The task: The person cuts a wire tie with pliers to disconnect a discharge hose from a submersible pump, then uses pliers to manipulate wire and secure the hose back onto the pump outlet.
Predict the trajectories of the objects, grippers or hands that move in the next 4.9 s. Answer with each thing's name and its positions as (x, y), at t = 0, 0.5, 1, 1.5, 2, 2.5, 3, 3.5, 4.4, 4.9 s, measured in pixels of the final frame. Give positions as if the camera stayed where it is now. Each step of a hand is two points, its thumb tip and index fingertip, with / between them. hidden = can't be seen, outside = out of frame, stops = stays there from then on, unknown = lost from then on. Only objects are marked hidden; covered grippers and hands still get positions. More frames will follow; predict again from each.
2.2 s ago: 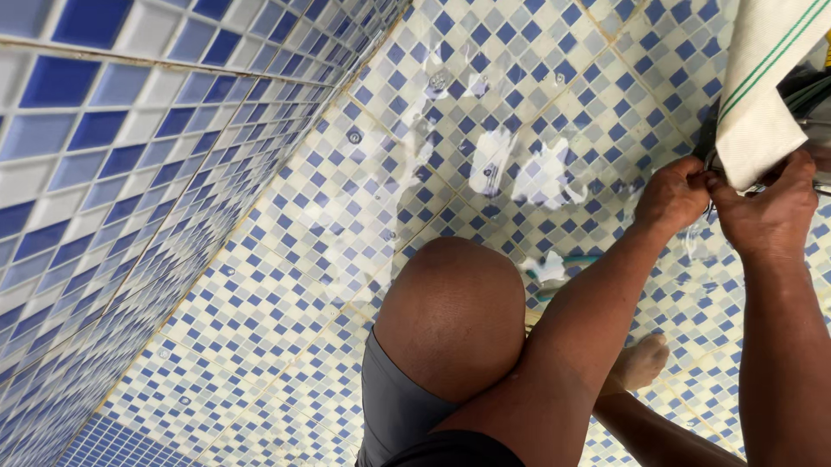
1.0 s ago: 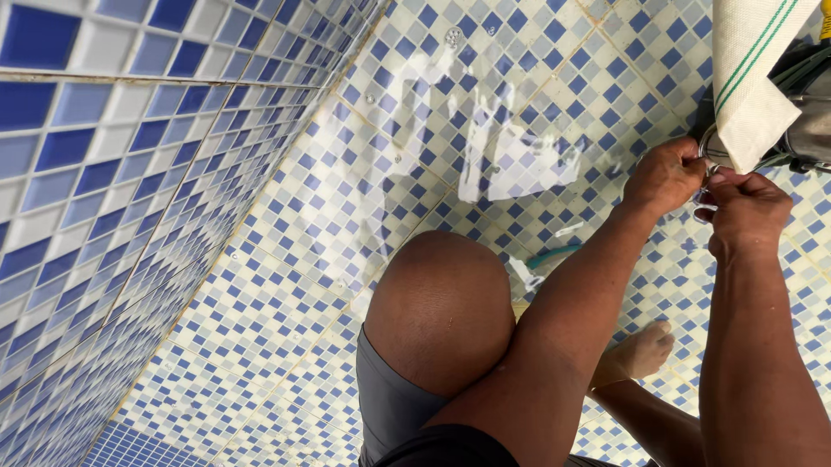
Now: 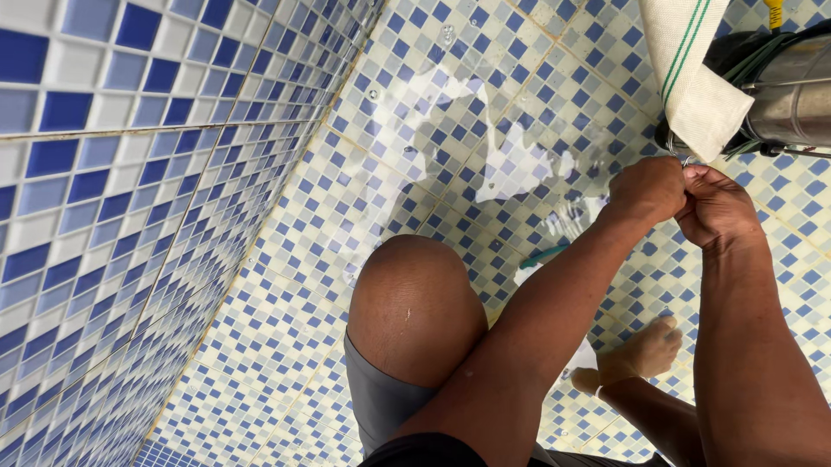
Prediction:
metal wire tie: (684, 160) (676, 161) (683, 158) (677, 173) (679, 172) (674, 172) (670, 170) (677, 173) (672, 163) (658, 159)
left hand: (683, 196)/(670, 187) (674, 172)/(664, 180) (691, 175)/(681, 179) (675, 177)/(665, 187) (677, 187)/(663, 197) (672, 183)/(656, 193) (667, 196)/(668, 198) (680, 189)/(674, 194) (688, 174)/(669, 162) (672, 167)/(647, 166)
right hand: (691, 170)/(686, 172) (684, 170)/(673, 171) (682, 175)/(681, 171) (683, 173)/(677, 175) (692, 180)/(691, 179) (681, 177)/(685, 177) (672, 171)/(682, 176) (691, 172)/(674, 169) (671, 193)/(655, 164) (647, 178)/(646, 166)

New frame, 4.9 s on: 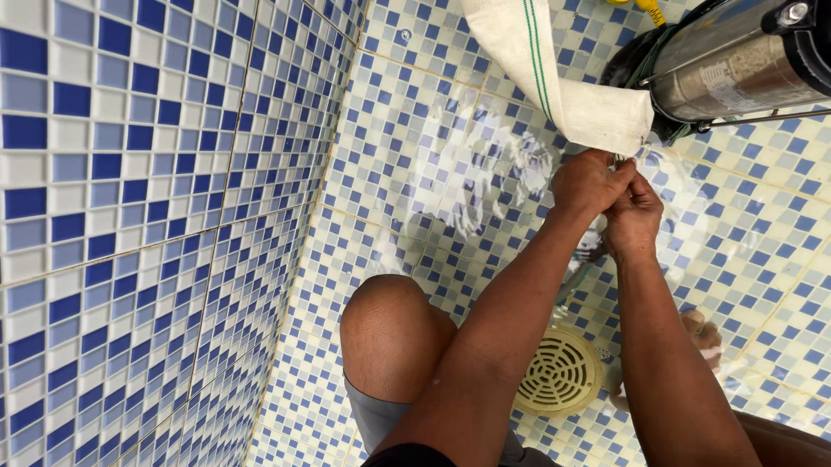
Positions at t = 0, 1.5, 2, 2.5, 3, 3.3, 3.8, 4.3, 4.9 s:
metal wire tie: (621, 160) (638, 142) (652, 142) (642, 143) (642, 146) (638, 156) (639, 153) (648, 163) (644, 160)
left hand: (633, 165)/(615, 168) (642, 162)/(636, 155) (643, 159)/(638, 153) (653, 162)/(643, 162) (652, 169)/(638, 174) (651, 173)/(633, 175) (644, 164)/(638, 175) (648, 166)/(642, 170) (644, 174)/(638, 169)
right hand: (614, 179)/(612, 168) (624, 180)/(626, 178) (671, 160)/(688, 138) (638, 140)/(658, 121) (640, 151)/(657, 137) (637, 152)/(657, 122) (647, 149)/(656, 134) (628, 180)/(619, 174) (638, 180)/(631, 183)

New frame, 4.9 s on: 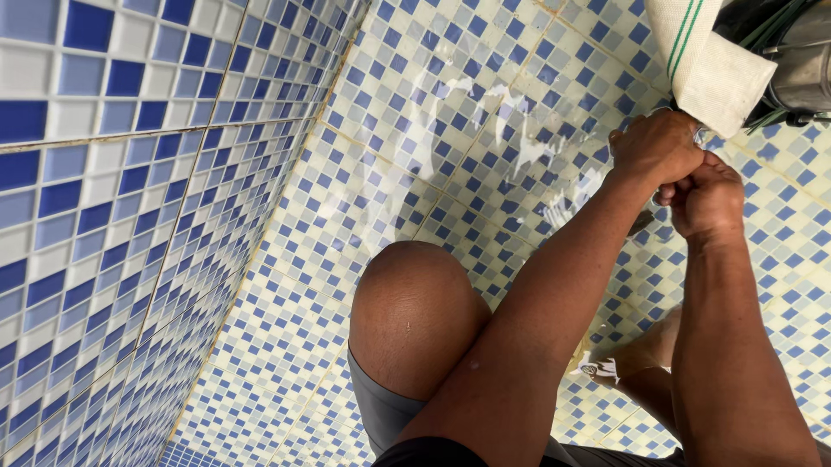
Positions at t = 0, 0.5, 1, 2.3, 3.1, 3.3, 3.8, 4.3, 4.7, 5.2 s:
metal wire tie: (702, 137) (702, 136) (705, 133) (693, 142) (710, 130) (729, 124) (695, 137) (687, 140) (683, 138) (714, 148)
left hand: (699, 154)/(690, 146) (683, 146)/(677, 145) (673, 150)/(684, 140) (681, 151)/(678, 167) (696, 169)/(709, 160) (683, 144)/(694, 139) (704, 138)/(691, 157) (679, 135)/(675, 135) (671, 136)/(662, 143) (688, 110)/(709, 88)
right hand: (688, 159)/(682, 162) (724, 164)/(721, 174) (727, 155)/(724, 167) (683, 151)/(682, 161) (700, 146)/(667, 158) (731, 183)/(739, 170) (708, 140)/(687, 145) (692, 145)/(686, 159) (692, 147)/(690, 165) (725, 159)/(736, 126)

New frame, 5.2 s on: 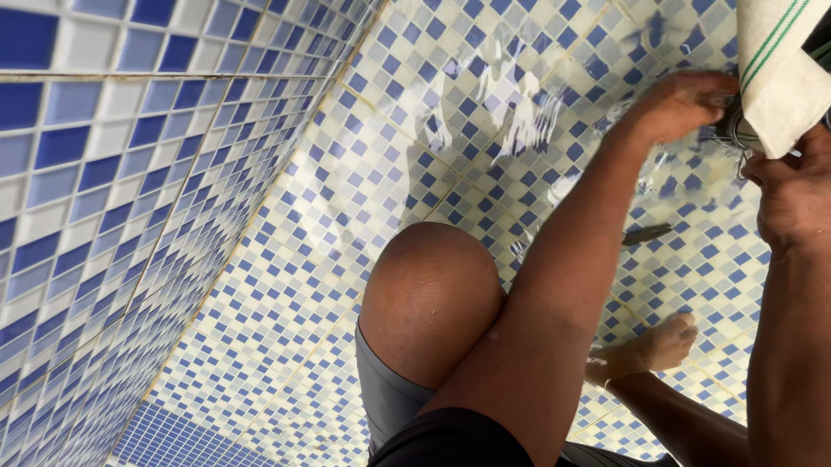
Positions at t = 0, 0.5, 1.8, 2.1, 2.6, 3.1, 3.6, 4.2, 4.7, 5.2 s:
teal-handled pliers: (634, 237) (634, 237) (634, 237) (634, 237) (634, 237) (634, 237) (634, 237) (634, 237) (597, 235) (677, 215)
metal wire tie: (743, 153) (714, 156) (716, 130) (723, 132) (712, 127) (733, 137) (752, 147) (792, 137) stops
left hand: (720, 111)/(744, 90) (721, 123)/(714, 114) (647, 136)/(643, 122) (646, 127)/(634, 120) (627, 126)/(620, 125) (609, 136)/(595, 138) (481, 138)/(475, 123) (538, 193)/(523, 172) (545, 251)/(536, 210) (591, 232)/(604, 208)
right hand: (756, 165)/(772, 131) (713, 154)/(726, 133) (678, 131)/(667, 129) (681, 130)/(672, 131) (675, 129)/(661, 134) (671, 131)/(653, 139) (640, 145)/(697, 105) (635, 113)/(700, 93) (674, 138)/(668, 131) (653, 137)/(650, 141)

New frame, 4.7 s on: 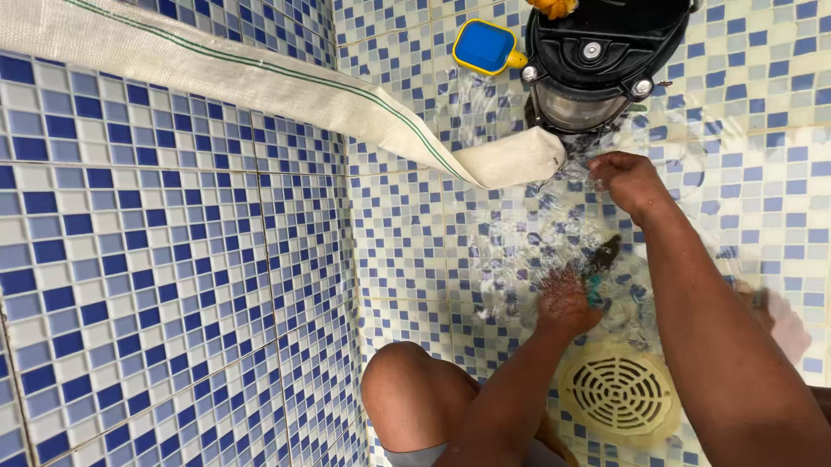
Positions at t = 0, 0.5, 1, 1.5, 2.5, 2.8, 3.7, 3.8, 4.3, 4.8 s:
teal-handled pliers: (595, 275) (571, 241) (565, 229) (568, 221) (571, 233) (580, 231) (593, 235) (593, 237) (591, 252) (583, 251)
left hand: (598, 307)/(569, 275) (585, 276)/(585, 251) (576, 261)/(562, 230) (584, 258)/(569, 237) (590, 254)/(587, 245) (590, 259)/(594, 247) (628, 274)/(576, 265) (645, 286)/(567, 263) (624, 294)/(592, 256) (604, 293)/(566, 254)
right hand: (597, 172)/(591, 169) (581, 181)/(584, 184) (580, 185)/(585, 188) (575, 191)/(580, 195) (559, 205)/(567, 202) (552, 231)/(553, 230) (555, 231)/(559, 237) (560, 233)/(568, 237) (558, 240)/(563, 241) (554, 247)/(558, 243)

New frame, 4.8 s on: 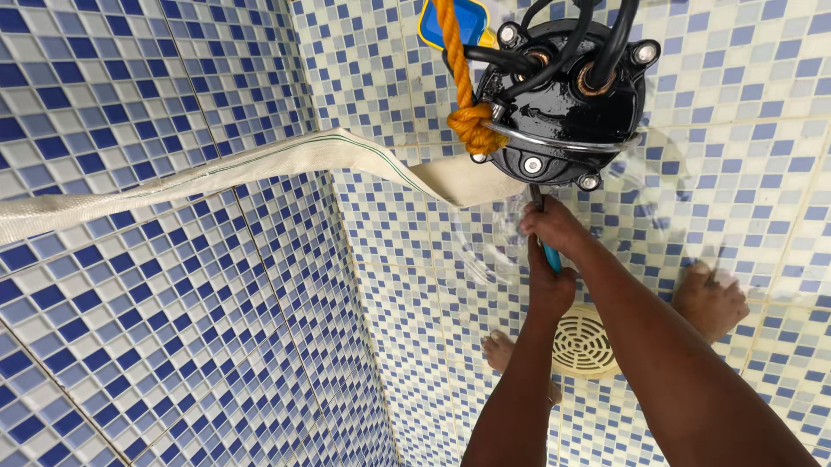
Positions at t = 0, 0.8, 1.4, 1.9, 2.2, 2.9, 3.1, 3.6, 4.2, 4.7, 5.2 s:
left hand: (568, 273)/(536, 230) (566, 270)/(548, 233) (566, 265)/(560, 238) (559, 268)/(554, 245) (558, 262)/(560, 256) (545, 258)/(570, 250) (552, 264)/(556, 244) (594, 257)/(523, 238) (592, 258)/(519, 237) (587, 261)/(521, 241) (591, 267)/(518, 243)
right hand: (527, 220)/(532, 215) (531, 220)/(530, 218) (528, 221)/(539, 211) (526, 224)/(533, 221) (520, 220)/(536, 213) (517, 228)/(520, 231) (519, 231)/(526, 236) (526, 228)/(526, 228) (522, 224)/(521, 224) (524, 242)/(543, 223) (523, 235)/(534, 225)

